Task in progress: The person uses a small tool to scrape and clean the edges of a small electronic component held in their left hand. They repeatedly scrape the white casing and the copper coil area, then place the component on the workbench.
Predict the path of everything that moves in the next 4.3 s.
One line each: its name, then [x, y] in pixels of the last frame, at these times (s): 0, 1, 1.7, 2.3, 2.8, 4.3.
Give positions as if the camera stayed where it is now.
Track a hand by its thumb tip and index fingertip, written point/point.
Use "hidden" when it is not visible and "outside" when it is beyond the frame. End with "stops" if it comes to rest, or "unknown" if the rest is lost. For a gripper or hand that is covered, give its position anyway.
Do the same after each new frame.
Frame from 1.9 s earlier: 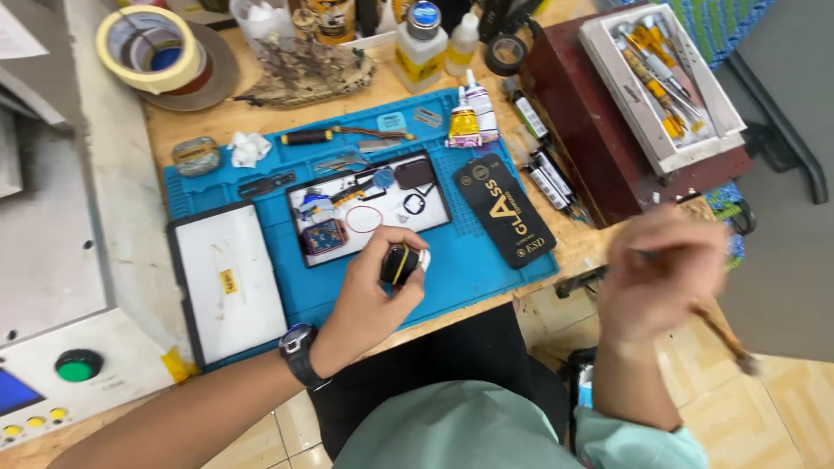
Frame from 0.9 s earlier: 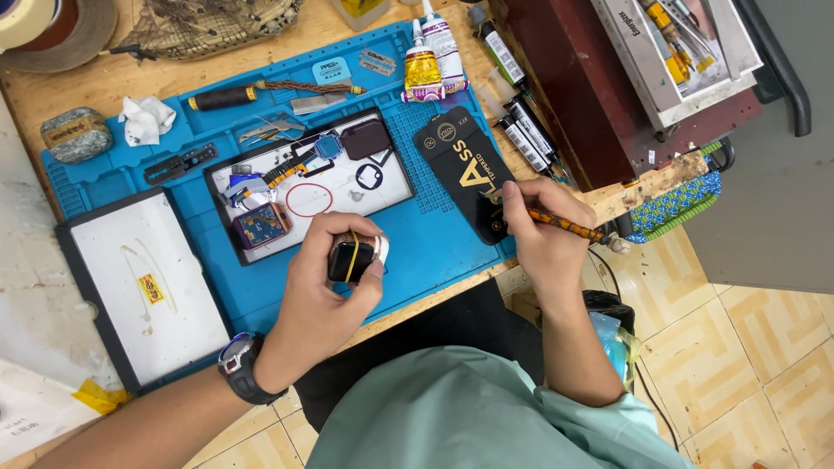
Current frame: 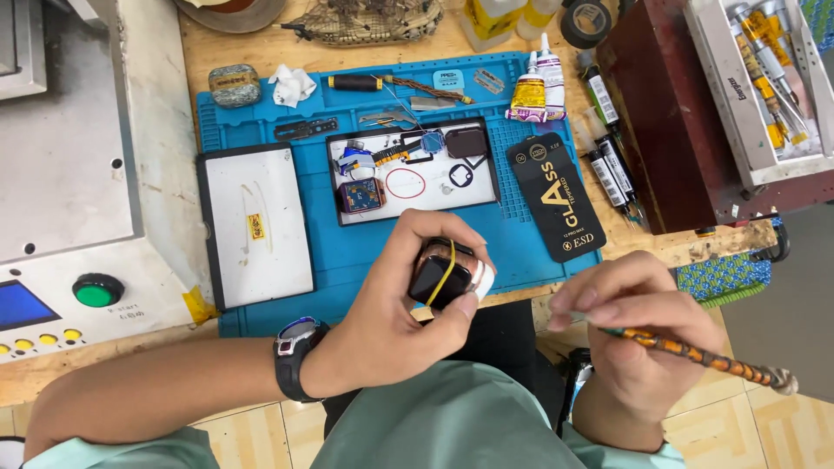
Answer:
copper coil and black watch component bound with yellow band: [448, 275] [448, 308] [446, 302] stops
craft knife with orange and black wrapped handle: [684, 350] [618, 394] [616, 383] [621, 382] [600, 347] [568, 343]
left hand: [466, 295]/[473, 245] [472, 332]/[475, 275] [469, 327]/[473, 269] [469, 324]/[475, 266] [463, 330]/[478, 263] [470, 328]/[477, 272]
right hand: [614, 340]/[598, 313] [537, 382]/[535, 341] [529, 365]/[530, 329] [527, 354]/[530, 323] [550, 328]/[554, 303] [492, 320]/[535, 321]

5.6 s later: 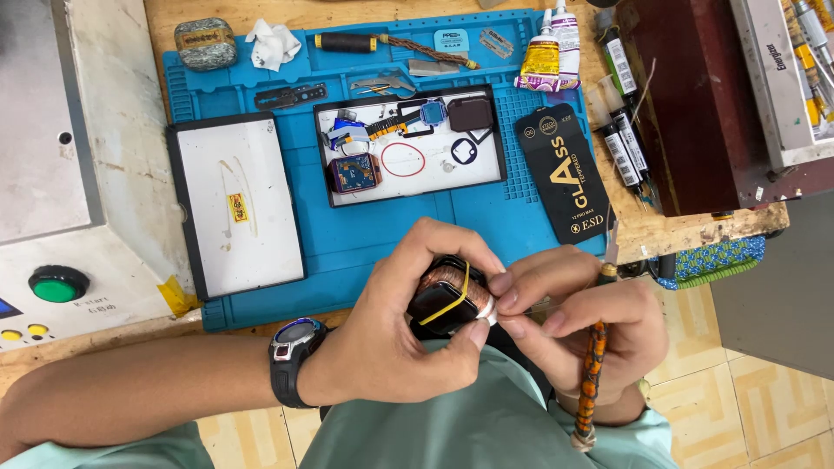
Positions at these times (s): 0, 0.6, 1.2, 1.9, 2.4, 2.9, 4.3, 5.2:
copper coil and black watch component bound with yellow band: [452, 296] [454, 297] [454, 298] [446, 300] [449, 300] [454, 281] [454, 247] [442, 326]
craft knife with orange and black wrapped handle: [597, 345] [599, 345] [598, 347] [587, 350] [590, 350] [708, 297] [670, 234] [619, 413]
left hand: [478, 323]/[488, 269] [480, 326]/[492, 269] [481, 329]/[492, 271] [474, 329]/[486, 277] [483, 327]/[488, 278] [483, 296]/[482, 255] [478, 252]/[471, 227] [480, 354]/[471, 304]
right hand: [508, 322]/[556, 324] [509, 322]/[559, 322] [508, 325]/[558, 326] [499, 329]/[546, 331] [502, 332]/[548, 331] [770, 319]/[703, 226] [620, 189]/[608, 192] [555, 404]/[547, 371]

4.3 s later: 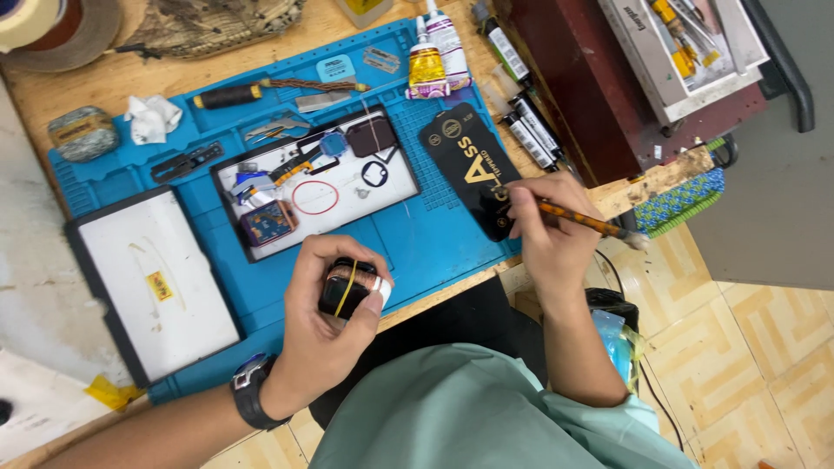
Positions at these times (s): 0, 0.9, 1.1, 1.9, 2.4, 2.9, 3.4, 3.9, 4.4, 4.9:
copper coil and black watch component bound with yellow band: [352, 289] [305, 398] [302, 401] [303, 398] [308, 394] [319, 387] [316, 385] [321, 392] stops
craft knife with orange and black wrapped handle: [575, 218] [506, 436] [501, 440] [497, 437] [519, 410] [480, 393] [468, 377] [470, 378] stops
left hand: [378, 287]/[364, 265] [352, 415]/[323, 372] [350, 414]/[321, 372] [353, 411]/[320, 368] [355, 409]/[324, 367] [361, 400]/[333, 350] [358, 400]/[332, 349] [369, 409]/[333, 358] [370, 425]/[339, 364] [370, 419]/[335, 364]
right hand: [519, 183]/[510, 188] [451, 438]/[441, 405] [440, 439]/[433, 401] [433, 437]/[426, 398] [498, 394]/[468, 355] [401, 392]/[444, 369] [389, 377]/[432, 358] [390, 381]/[427, 358] [393, 384]/[431, 355] [390, 388]/[429, 359]

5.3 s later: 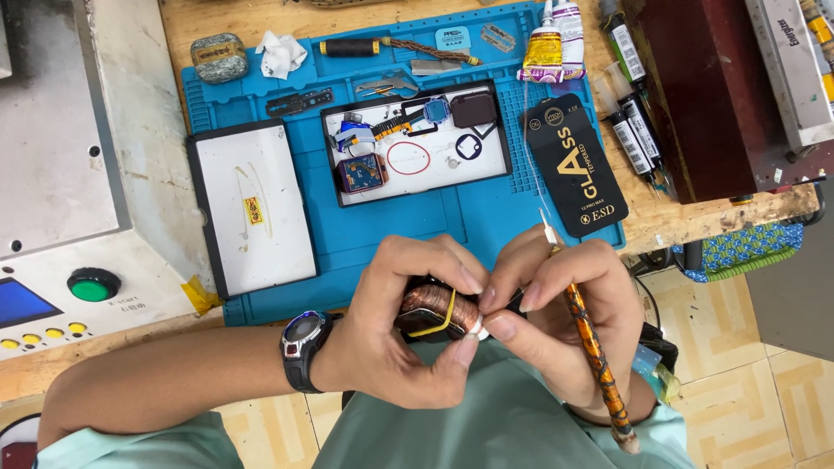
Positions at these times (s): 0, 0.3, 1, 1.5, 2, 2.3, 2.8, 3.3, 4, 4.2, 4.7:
copper coil and black watch component bound with yellow band: [440, 311] [452, 306] [489, 261] [494, 253] [476, 237] [468, 222] [474, 230] [478, 233] [493, 294] [493, 308] [492, 317]
craft knife with orange and black wrapped handle: [586, 332] [598, 329] [600, 320] [597, 321] [595, 299] [740, 266] [673, 218] [671, 213] [756, 328] [727, 368] [708, 390]
left hand: [477, 343]/[461, 283] [490, 347]/[473, 279] [523, 297]/[500, 230] [529, 295]/[505, 207] [503, 260]/[506, 214] [493, 243]/[493, 206] [496, 249]/[499, 211] [499, 250]/[503, 216] [526, 324]/[520, 266] [529, 339]/[520, 279] [528, 345]/[522, 289]
right hand: [499, 320]/[540, 302] [508, 312]/[552, 288] [526, 278]/[562, 263] [530, 276]/[574, 274] [560, 256]/[583, 240] [718, 188]/[684, 150] [616, 173]/[612, 185] [609, 168]/[604, 185] [697, 314]/[661, 303] [669, 379]/[625, 339] [622, 391]/[598, 351]

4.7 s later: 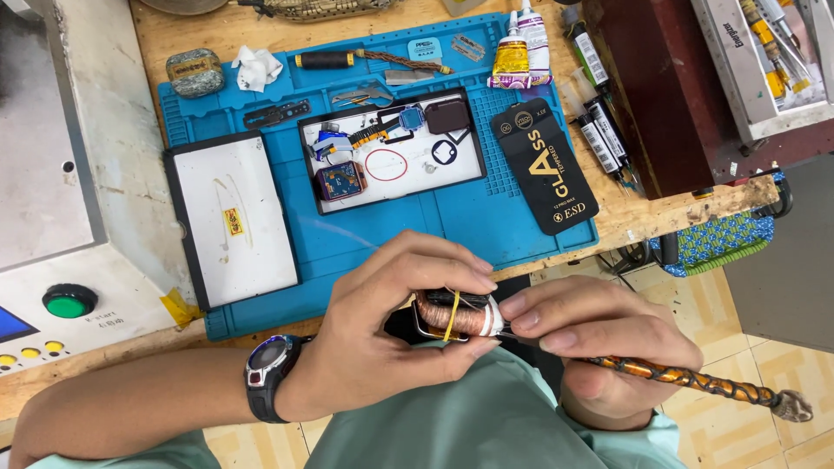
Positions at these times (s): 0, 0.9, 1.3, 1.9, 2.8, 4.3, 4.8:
copper coil and black watch component bound with yellow band: [456, 314] [454, 312] [457, 305] [459, 300] [458, 295] [452, 285] [444, 281]
craft knife with orange and black wrapped handle: [655, 371] [655, 366] [676, 347] [604, 329] [596, 316] [582, 309] [570, 310]
left hand: [492, 339]/[482, 285] [492, 331]/[478, 281] [494, 329]/[483, 278] [494, 326]/[488, 276] [492, 319]/[486, 269] [476, 308]/[484, 259] [464, 303]/[479, 256]
right hand: [580, 377]/[558, 341] [571, 369]/[550, 332] [650, 342]/[592, 298] [516, 319]/[565, 312] [510, 307]/[556, 300] [496, 304]/[535, 288] [485, 303]/[520, 289]

